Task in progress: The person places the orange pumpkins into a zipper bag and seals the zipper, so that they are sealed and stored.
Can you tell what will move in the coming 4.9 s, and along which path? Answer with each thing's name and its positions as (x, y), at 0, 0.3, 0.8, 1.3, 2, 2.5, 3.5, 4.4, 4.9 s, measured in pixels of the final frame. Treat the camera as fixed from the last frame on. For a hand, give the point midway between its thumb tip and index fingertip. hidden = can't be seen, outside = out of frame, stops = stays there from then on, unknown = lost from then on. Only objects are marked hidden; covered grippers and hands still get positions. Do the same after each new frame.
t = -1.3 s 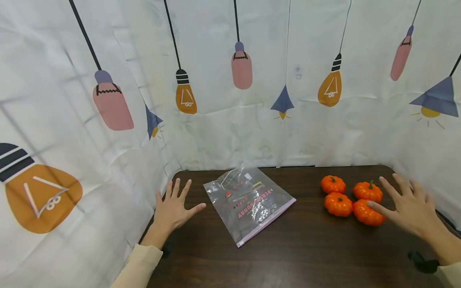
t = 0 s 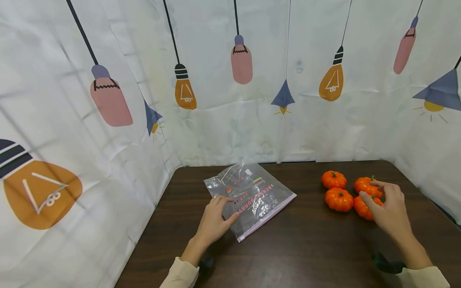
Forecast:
clear plastic zipper bag: (249, 198) (249, 198) (249, 198) (250, 196) (249, 194) (249, 194) (251, 186) stops
left hand: (230, 210) (239, 217) (244, 225) (241, 230) (237, 232) (236, 232) (231, 210) stops
right hand: (363, 190) (368, 188) (370, 194) (373, 197) (374, 197) (375, 198) (376, 200) (373, 202) (371, 203)

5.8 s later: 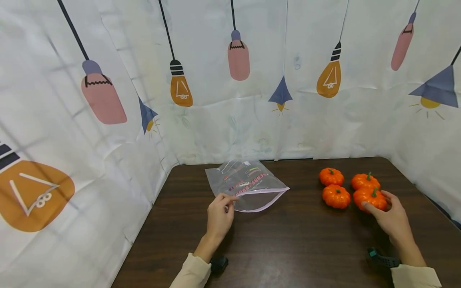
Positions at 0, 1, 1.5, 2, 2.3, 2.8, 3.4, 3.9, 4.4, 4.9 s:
clear plastic zipper bag: (246, 184) (250, 181) (252, 179) (251, 180) (251, 179) (251, 179) (252, 178) (253, 179) stops
small orange pumpkin: (370, 200) (349, 182) (322, 172) (308, 173) (302, 176) (297, 180) (286, 188) (280, 192) stops
left hand: (227, 203) (236, 192) (239, 189) (239, 189) (241, 190) (240, 189) (241, 189) (245, 191) (252, 197) (256, 197)
right hand: (373, 196) (348, 179) (321, 169) (306, 170) (300, 174) (294, 178) (282, 187) (275, 191) (278, 190) (274, 191)

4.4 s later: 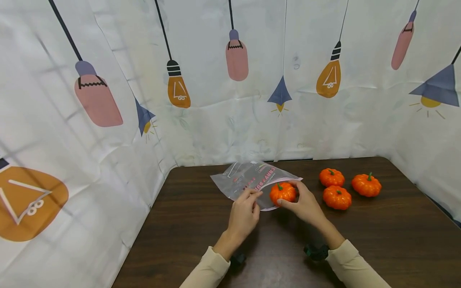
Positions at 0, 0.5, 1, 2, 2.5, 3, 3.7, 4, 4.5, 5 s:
small orange pumpkin: (283, 194) (280, 194) (279, 189) (253, 170) stops
right hand: (278, 192) (274, 193) (274, 190) (290, 189) (323, 184) (339, 186) (334, 193) stops

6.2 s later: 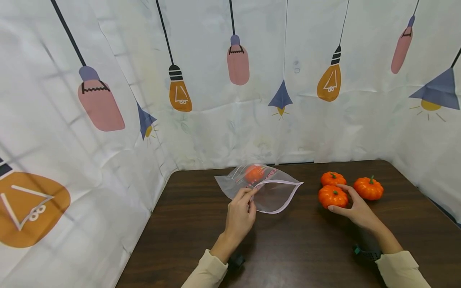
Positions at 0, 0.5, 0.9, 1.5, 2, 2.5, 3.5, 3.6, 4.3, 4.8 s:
small orange pumpkin: (333, 197) (330, 193) (329, 185) (323, 176) (319, 179) (311, 183) (296, 197) (295, 199) (287, 205) (282, 205)
right hand: (330, 196) (328, 192) (327, 184) (321, 175) (317, 178) (307, 183) (291, 195) (291, 196) (282, 204) (276, 204)

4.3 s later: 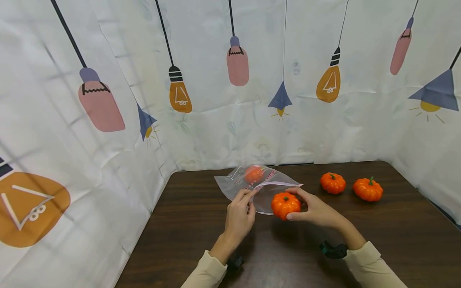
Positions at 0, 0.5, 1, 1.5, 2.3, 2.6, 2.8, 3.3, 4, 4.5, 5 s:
small orange pumpkin: (286, 206) (280, 206) (276, 206) (269, 205) (270, 205) (268, 200) (265, 197) (254, 189) (243, 188) stops
right hand: (281, 205) (275, 204) (271, 205) (269, 206) (263, 206) (262, 200) (259, 198) (254, 203) (250, 202) (256, 200) (284, 200)

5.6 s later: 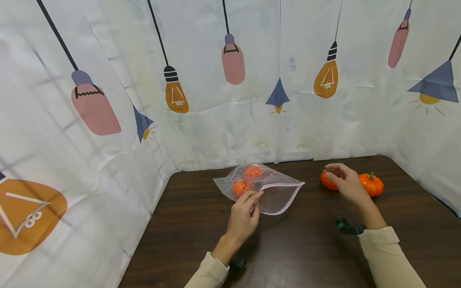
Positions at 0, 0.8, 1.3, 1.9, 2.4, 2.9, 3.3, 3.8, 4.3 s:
small orange pumpkin: (330, 180) (332, 178) (332, 180) (330, 183) (327, 186) (325, 182) (323, 178) (320, 174) (311, 176)
right hand: (321, 171) (331, 176) (327, 182) (324, 186) (320, 188) (320, 183) (318, 179) (317, 176) (307, 178)

